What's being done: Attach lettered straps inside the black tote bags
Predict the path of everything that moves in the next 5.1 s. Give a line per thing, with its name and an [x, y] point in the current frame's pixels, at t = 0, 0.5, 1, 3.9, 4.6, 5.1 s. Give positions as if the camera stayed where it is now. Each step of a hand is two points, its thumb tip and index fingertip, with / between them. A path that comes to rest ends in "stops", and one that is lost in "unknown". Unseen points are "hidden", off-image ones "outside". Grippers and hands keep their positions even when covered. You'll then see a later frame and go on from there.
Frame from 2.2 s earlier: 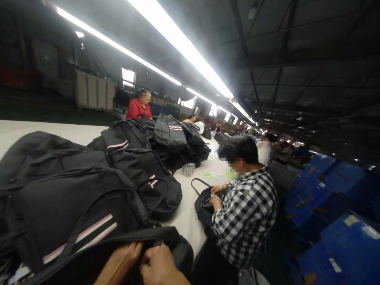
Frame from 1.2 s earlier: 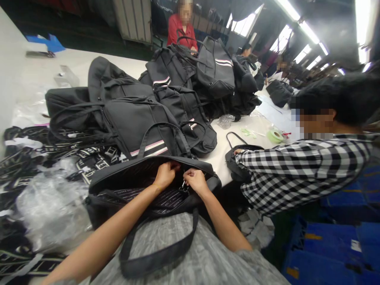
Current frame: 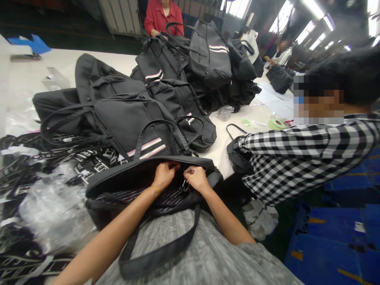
black tote bag with striped trim: [151, 192] [151, 191] [150, 190] [174, 167] [155, 177] [150, 192]
left hand: [178, 166]/[180, 165] [178, 166]/[180, 165] [180, 169]/[183, 169] [179, 166]/[182, 163] [186, 171]/[185, 170] [180, 172]/[179, 169]
right hand: [186, 175]/[183, 176] [186, 175]/[184, 176] [186, 174]/[184, 174] [192, 175]/[192, 173] [199, 169]/[197, 174] [182, 169]/[185, 171]

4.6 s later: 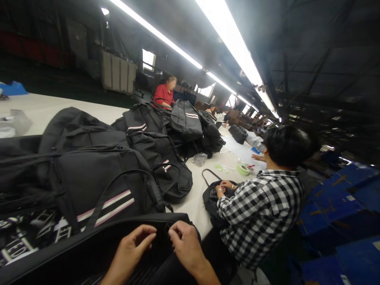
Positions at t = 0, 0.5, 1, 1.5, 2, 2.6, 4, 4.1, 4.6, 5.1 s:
black tote bag with striped trim: [113, 253] outside outside outside outside outside outside outside outside outside
left hand: [157, 236]/[156, 235] [149, 239]/[147, 234] [146, 246]/[145, 247] [143, 246]/[147, 246] [145, 248]/[149, 248] [146, 247]/[149, 246] [147, 244]/[149, 244] [146, 245]/[149, 245] [141, 243]/[142, 245] [142, 240]/[145, 243]
right hand: [172, 232]/[170, 239] [152, 234]/[155, 236] [150, 243]/[148, 244] [153, 245]/[150, 249] [153, 245]/[149, 250] [153, 244]/[152, 246] [150, 244]/[148, 247] [149, 245]/[146, 249] [151, 237]/[149, 240] [150, 237]/[149, 238]

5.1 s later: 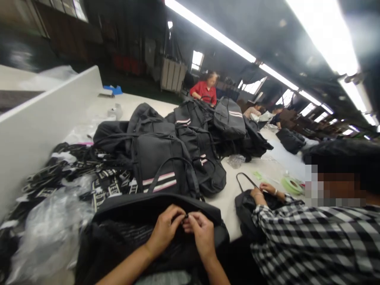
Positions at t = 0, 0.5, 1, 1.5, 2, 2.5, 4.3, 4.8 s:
left hand: [183, 214]/[185, 218] [185, 216]/[185, 219] [185, 216]/[185, 219] [181, 221]/[183, 227] [179, 213]/[181, 216] [152, 222]/[156, 222] unknown
right hand: [189, 215]/[187, 216] [190, 216]/[188, 216] [188, 215]/[187, 216] [185, 222]/[182, 223] [186, 224]/[184, 224] [212, 226]/[205, 221] unknown

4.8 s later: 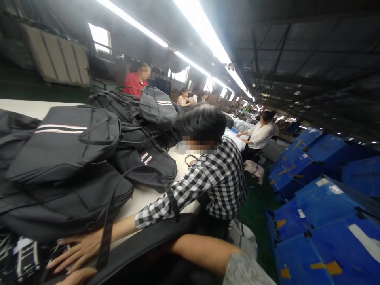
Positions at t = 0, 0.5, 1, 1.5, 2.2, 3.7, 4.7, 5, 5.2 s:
black tote bag with striped trim: hidden hidden [104, 277] [103, 280] [95, 283] [102, 268] [98, 261] stops

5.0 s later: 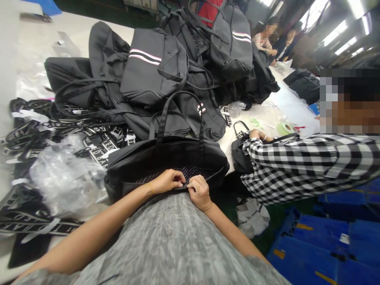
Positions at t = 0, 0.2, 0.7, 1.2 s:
left hand: [183, 185]/[185, 184] [182, 185]/[180, 184] [176, 163]/[179, 163] [170, 150]/[172, 149]
right hand: [192, 184]/[189, 190] [191, 184]/[189, 189] [188, 179]/[183, 176] [185, 168]/[177, 160]

